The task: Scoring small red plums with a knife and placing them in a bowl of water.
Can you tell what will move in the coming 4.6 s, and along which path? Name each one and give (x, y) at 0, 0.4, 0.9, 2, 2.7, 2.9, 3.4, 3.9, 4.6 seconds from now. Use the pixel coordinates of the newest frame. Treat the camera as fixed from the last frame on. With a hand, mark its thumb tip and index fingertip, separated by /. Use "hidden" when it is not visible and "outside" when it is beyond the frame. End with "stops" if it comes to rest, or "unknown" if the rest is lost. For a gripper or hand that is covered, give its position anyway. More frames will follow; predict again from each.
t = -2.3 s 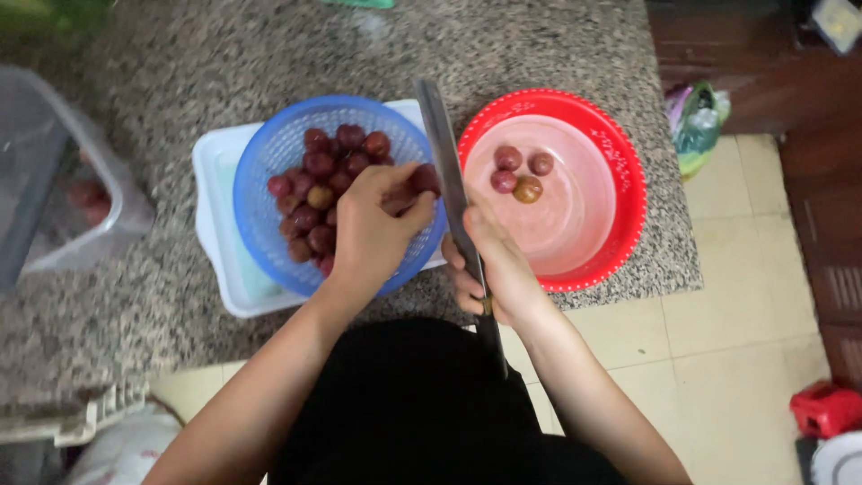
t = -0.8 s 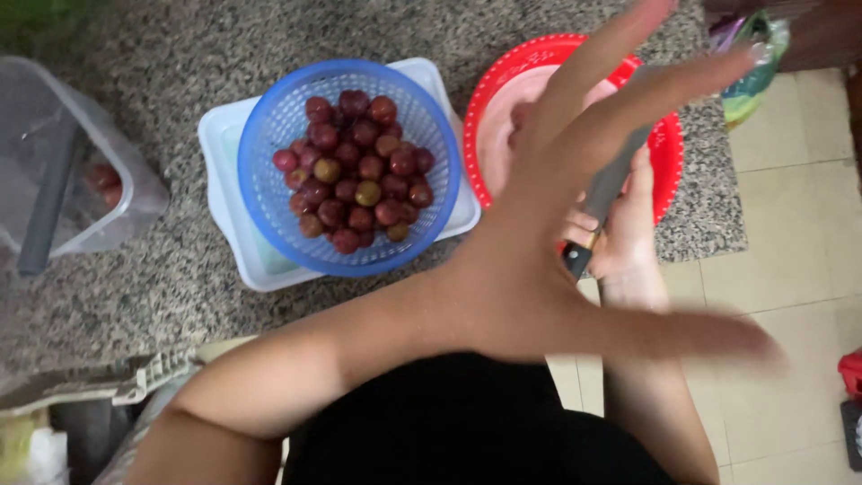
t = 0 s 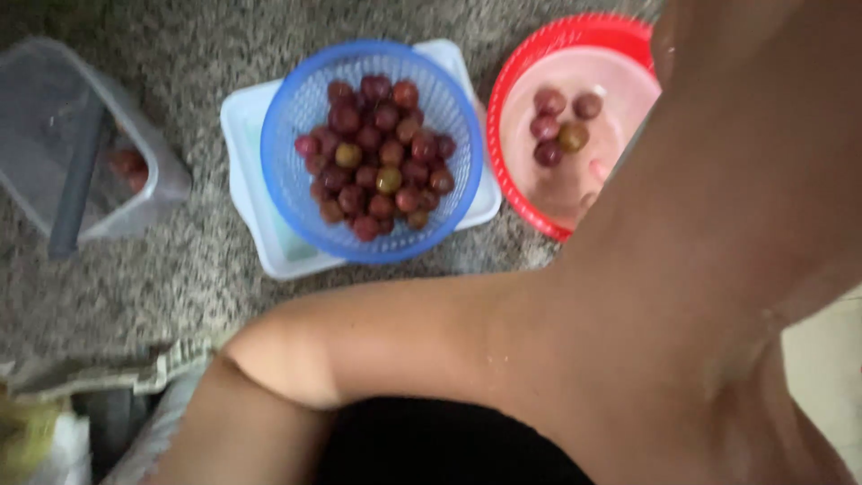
cleaver knife with black handle: hidden hidden (684, 206) (696, 203) (635, 168) (550, 172) (500, 204) (538, 199) (595, 177)
left hand: (396, 156)/(394, 99) (641, 180)/(685, 96) (610, 119)/(600, 129) (613, 119)/(628, 93) (352, 196)/(346, 177) (345, 215)/(342, 194) (358, 164)/(361, 155) (378, 148)/(357, 129) (467, 95)/(466, 66)
right hand: (630, 182)/(577, 184) (665, 165)/(594, 167) (742, 176)/(662, 173) (752, 175)/(677, 166) (621, 162)/(603, 149) (529, 173)/(525, 178) (518, 165)/(469, 181) (564, 166)/(509, 176) (574, 173)/(559, 164)

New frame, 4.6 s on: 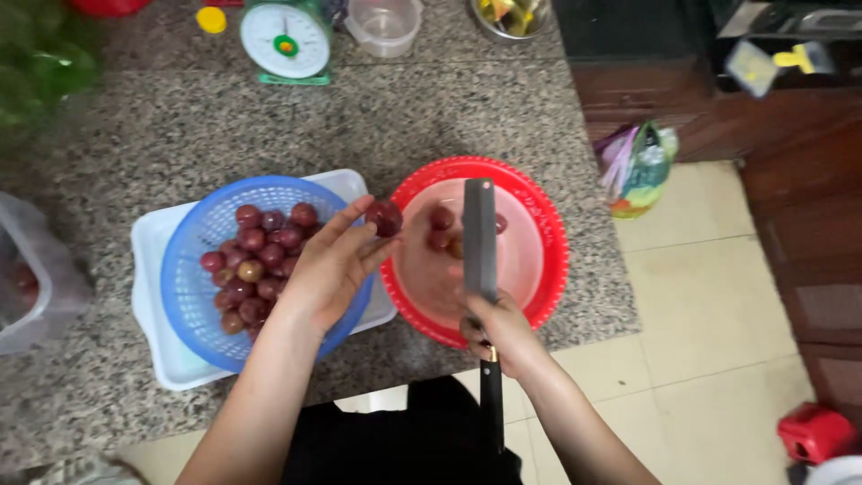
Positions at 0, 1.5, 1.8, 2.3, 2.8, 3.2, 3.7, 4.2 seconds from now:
cleaver knife with black handle: (483, 296) (333, 314) (314, 303) (300, 305) (263, 346) (268, 361) (258, 363) (273, 375)
red plum: (384, 217) (258, 292) (241, 297) (229, 303) (198, 249) (188, 244) (192, 252) (193, 262)
left hand: (368, 228)/(371, 201) (242, 308)/(263, 268) (229, 309)/(253, 272) (217, 313)/(249, 278) (183, 267)/(215, 241) (171, 263)/(198, 232) (182, 277)/(195, 233) (182, 285)/(205, 247)
right hand: (466, 293)/(454, 283) (268, 321)/(317, 279) (243, 323)/(290, 278) (220, 327)/(279, 279) (251, 359)/(243, 356) (257, 389)/(272, 403) (245, 391)/(271, 390) (257, 392)/(274, 419)

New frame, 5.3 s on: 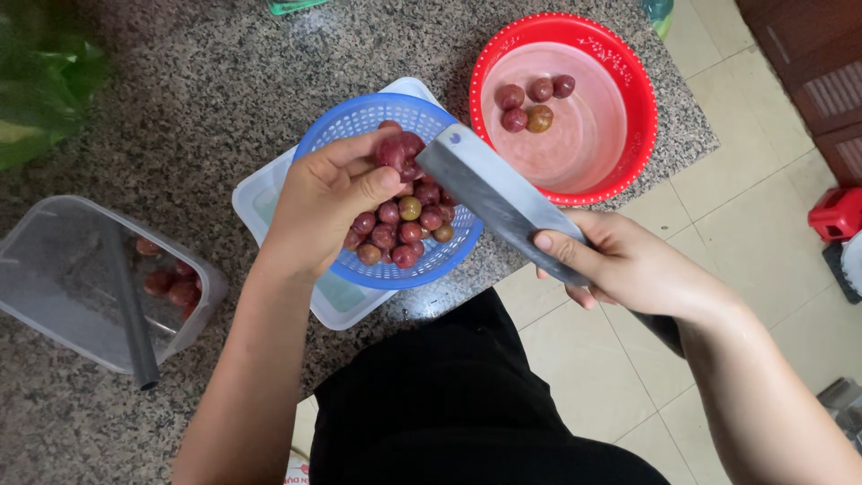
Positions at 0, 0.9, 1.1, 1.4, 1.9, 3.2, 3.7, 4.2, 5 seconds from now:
cleaver knife with black handle: (536, 229) (533, 231) (535, 229) (538, 232) (546, 238) (511, 219) (524, 243) (522, 242) (519, 233)
red plum: (400, 154) (400, 160) (401, 163) (405, 171) (397, 152) (385, 155) (392, 146) (392, 142) (388, 137)
left hand: (395, 174)/(399, 136) (401, 185)/(395, 142) (400, 188)/(403, 153) (402, 191)/(416, 165) (385, 163)/(394, 125) (354, 151)/(378, 131) (376, 159)/(383, 117) (394, 171)/(381, 112) (392, 163)/(375, 110)
right hand: (540, 242)/(547, 276) (539, 253)/(550, 260) (539, 251)/(556, 276) (543, 248)/(556, 274) (559, 252)/(560, 282) (526, 252)/(519, 253) (530, 262)/(506, 218) (533, 263)/(509, 213) (533, 258)/(514, 204)

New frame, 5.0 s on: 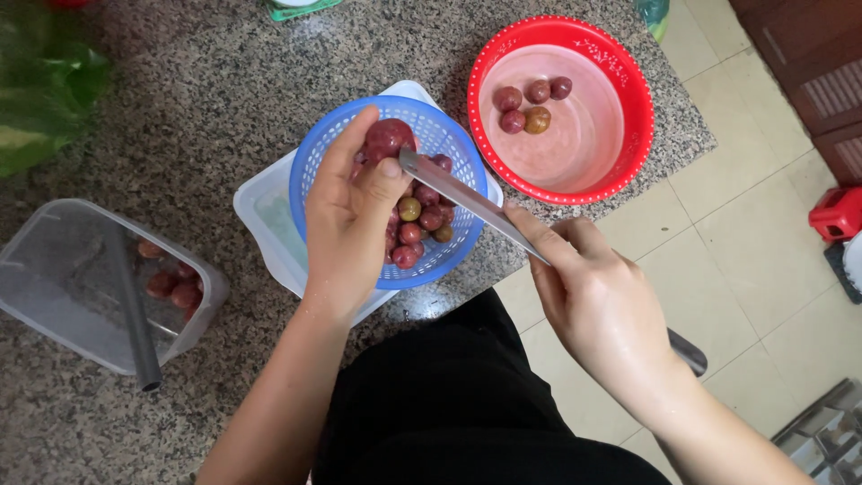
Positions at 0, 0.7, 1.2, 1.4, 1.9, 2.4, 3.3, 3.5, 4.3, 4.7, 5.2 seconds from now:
cleaver knife with black handle: (519, 236) (518, 236) (542, 195) (534, 168) (509, 173) (547, 170) (537, 175) (544, 176) (452, 207) stops
red plum: (389, 141) (386, 141) (407, 159) (425, 175) (455, 190) (490, 184) (481, 206) (468, 187) (448, 169) stops
left hand: (393, 167)/(377, 115) (380, 163)/(368, 122) (373, 159)/(395, 130) (430, 186)/(427, 145) (450, 218)/(452, 157) (378, 220)/(349, 216) (457, 197)/(477, 217) (458, 199)/(473, 181) (413, 163)/(443, 168) (422, 173)/(439, 172) (440, 194)/(442, 171)
right hand: (533, 261)/(514, 207) (536, 263)/(511, 207) (508, 234)/(497, 213) (493, 207)/(479, 195) (460, 226)/(464, 208) (503, 201)/(503, 207) (491, 235)/(482, 186) (530, 192)/(500, 169) (456, 244)/(476, 159) (462, 243)/(474, 159) (466, 231)/(473, 158)

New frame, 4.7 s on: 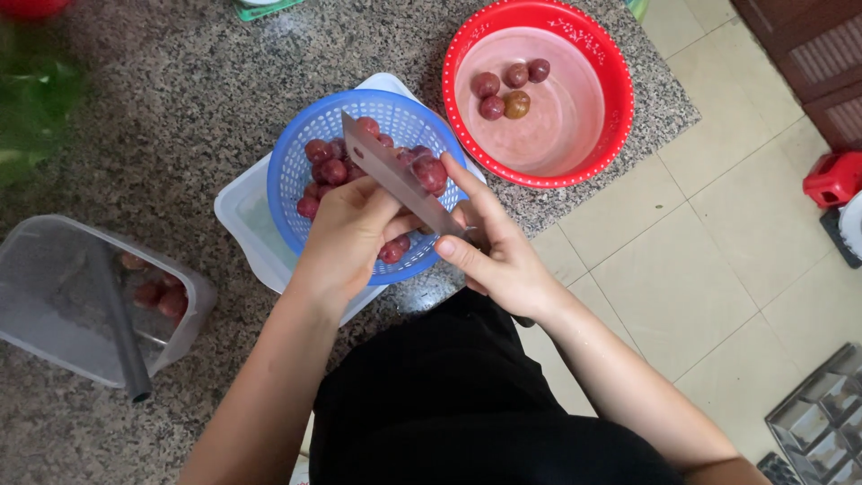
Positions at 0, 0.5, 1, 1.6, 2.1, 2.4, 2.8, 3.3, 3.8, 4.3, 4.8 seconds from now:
cleaver knife with black handle: (431, 212) (430, 206) (430, 207) (429, 214) (436, 213) (442, 204) (427, 223) (427, 228) (424, 213) (442, 218) (465, 195)
red plum: (428, 174) (426, 174) (425, 174) (419, 174) (419, 168) (415, 174) (426, 177) (422, 183) (411, 178) (377, 148) (393, 170)
left hand: (398, 177)/(418, 174) (417, 198)/(418, 175) (420, 208)/(410, 162) (409, 197)/(409, 181) (413, 199)/(393, 154) (413, 198)/(392, 158) (391, 200)/(407, 189) (414, 223)/(401, 177) (406, 209)/(379, 163) (355, 165)/(362, 132) (402, 196)/(367, 146)
right hand: (439, 248)/(450, 160) (443, 236)/(449, 160) (446, 239)/(456, 158) (434, 250)/(446, 157) (447, 230)/(445, 152) (457, 231)/(449, 153) (440, 274)/(457, 158) (445, 275)/(451, 162) (444, 251)/(437, 157) (456, 221)/(429, 163) (491, 200)/(432, 174)

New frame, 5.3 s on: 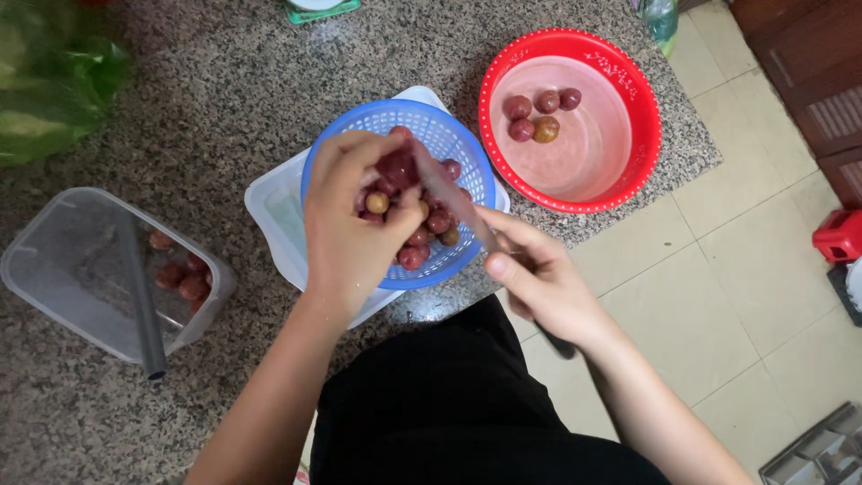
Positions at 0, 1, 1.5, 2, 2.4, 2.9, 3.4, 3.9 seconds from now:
cleaver knife with black handle: (482, 236) (498, 247) (500, 232) (502, 206) (484, 213) (470, 219) (464, 224) (463, 232)
red plum: (397, 166) (393, 149) (385, 148) (437, 163) (451, 170) (454, 177) (447, 179) (451, 184)
left hand: (408, 194)/(396, 140) (388, 193)/(386, 144) (391, 174)/(365, 132) (402, 163)/(444, 165) (439, 185)/(459, 165) (437, 184)/(454, 166) (435, 190)/(442, 173) (432, 199)/(439, 182)
right hand: (491, 261)/(478, 215) (490, 275)/(485, 221) (501, 256)/(499, 208) (532, 218)/(480, 175) (507, 234)/(484, 167) (487, 254)/(483, 168) (484, 261)/(481, 172) (481, 269)/(483, 170)

